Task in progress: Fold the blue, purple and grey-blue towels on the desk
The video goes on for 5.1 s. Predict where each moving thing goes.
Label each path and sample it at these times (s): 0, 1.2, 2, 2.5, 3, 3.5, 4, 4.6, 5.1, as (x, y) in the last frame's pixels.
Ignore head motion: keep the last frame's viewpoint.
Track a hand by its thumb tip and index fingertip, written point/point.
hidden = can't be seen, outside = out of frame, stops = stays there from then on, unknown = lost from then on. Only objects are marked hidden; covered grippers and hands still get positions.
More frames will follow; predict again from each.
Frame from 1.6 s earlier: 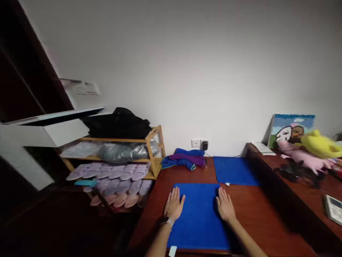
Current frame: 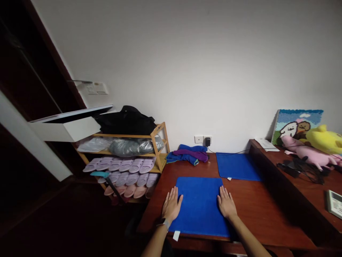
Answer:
left hand: (183, 197)/(178, 188) (182, 207)/(179, 195) (201, 213)/(200, 198) (198, 216)/(196, 202) (180, 216)/(176, 200) (175, 216)/(174, 202) (215, 189)/(213, 181) (185, 182)/(181, 175) (186, 181)/(182, 175)
right hand: (219, 196)/(221, 188) (220, 206)/(222, 196) (221, 219)/(223, 206) (221, 219)/(224, 206) (220, 205)/(221, 195) (217, 185)/(219, 179) stops

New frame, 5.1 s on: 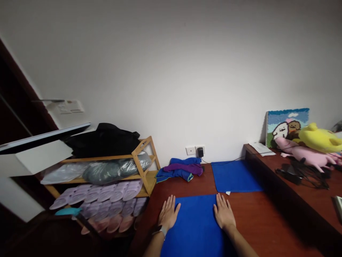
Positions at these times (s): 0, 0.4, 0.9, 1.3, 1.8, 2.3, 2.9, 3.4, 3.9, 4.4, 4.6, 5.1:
left hand: (180, 204)/(175, 195) (218, 209)/(215, 198) (178, 210)/(172, 201) (178, 210)/(172, 201) (191, 211)/(189, 200) (187, 218)/(183, 206) (177, 220)/(173, 208) (160, 227)/(157, 216) (190, 244)/(185, 226) (169, 248)/(165, 230) (167, 247)/(164, 229) (224, 255)/(223, 233)
right hand: (214, 204)/(217, 195) (215, 205)/(216, 195) (215, 205)/(218, 195) (213, 208)/(217, 198) (214, 208)/(217, 198) (215, 209)/(218, 199) (216, 220)/(219, 207) (217, 226)/(220, 212) (218, 226)/(221, 212) (219, 234)/(221, 218) (222, 248)/(223, 229) (222, 250)/(221, 232)

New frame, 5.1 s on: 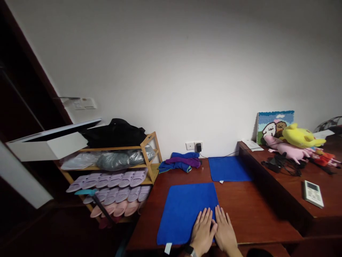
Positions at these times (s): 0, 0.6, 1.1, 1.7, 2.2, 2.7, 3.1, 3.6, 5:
left hand: (214, 223)/(214, 209) (170, 230)/(168, 214) (169, 231)/(168, 215) (191, 208)/(192, 197) (190, 192)/(187, 184) (190, 192)/(188, 185) (193, 198)/(191, 189) (188, 200)/(187, 189) (177, 205)/(174, 195)
right hand: (213, 222)/(212, 211) (213, 220)/(216, 209) (208, 191)/(211, 184) (208, 191)/(211, 184) (209, 192)/(212, 185) (209, 191)/(212, 184) (209, 192)/(212, 185) (209, 192)/(212, 184) (209, 203)/(213, 195)

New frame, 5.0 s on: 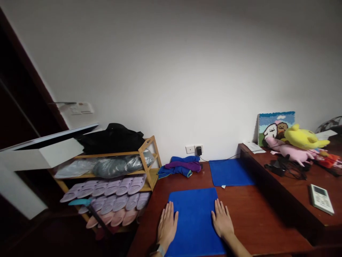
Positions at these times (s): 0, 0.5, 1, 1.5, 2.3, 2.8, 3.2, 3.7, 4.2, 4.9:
left hand: (179, 212)/(175, 202) (196, 217)/(191, 205) (174, 220)/(169, 209) (193, 223)/(192, 208) (171, 231)/(169, 216) (201, 234)/(199, 215) (194, 236)/(190, 219) (172, 239)/(169, 222) (211, 222)/(209, 206) (177, 218)/(172, 206)
right hand: (212, 210)/(216, 200) (213, 211)/(216, 201) (214, 214)/(217, 204) (216, 225)/(219, 212) (217, 228)/(219, 214) (219, 238)/(220, 222) (218, 239)/(220, 224) (215, 220)/(217, 208) (215, 219)/(216, 207) (214, 216)/(217, 204)

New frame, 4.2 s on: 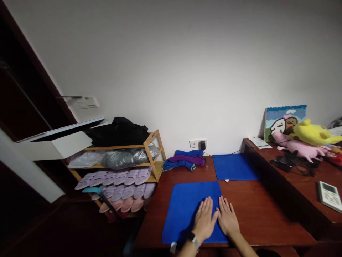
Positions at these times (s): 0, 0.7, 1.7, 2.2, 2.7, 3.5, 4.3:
left hand: (214, 213)/(211, 199) (180, 208)/(176, 197) (207, 203)/(205, 191) (182, 200)/(176, 191) (186, 196)/(182, 187) (178, 190)/(175, 182) (180, 190)/(177, 185)
right hand: (217, 211)/(218, 199) (216, 208)/(219, 197) (214, 196)/(216, 187) (213, 192)/(216, 184) stops

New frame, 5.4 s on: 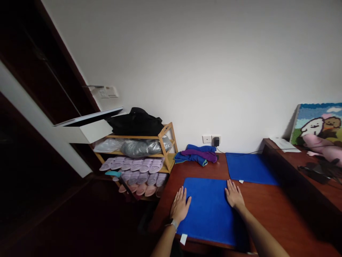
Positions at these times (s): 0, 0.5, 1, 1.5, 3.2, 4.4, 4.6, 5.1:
blue towel with white tag: (206, 207) (206, 207) (206, 207) (206, 207) (206, 207) (208, 208) (209, 207) (221, 197)
left hand: (190, 198)/(186, 188) (187, 194)/(185, 188) (179, 206)/(179, 205) (183, 213)/(180, 212) (186, 201)/(180, 205) (187, 182)/(186, 185) (185, 181)/(185, 182) (177, 184)/(177, 178)
right hand: (226, 188)/(228, 181) (229, 217)/(231, 204) (232, 228)/(228, 217) (243, 251)/(234, 235) unknown

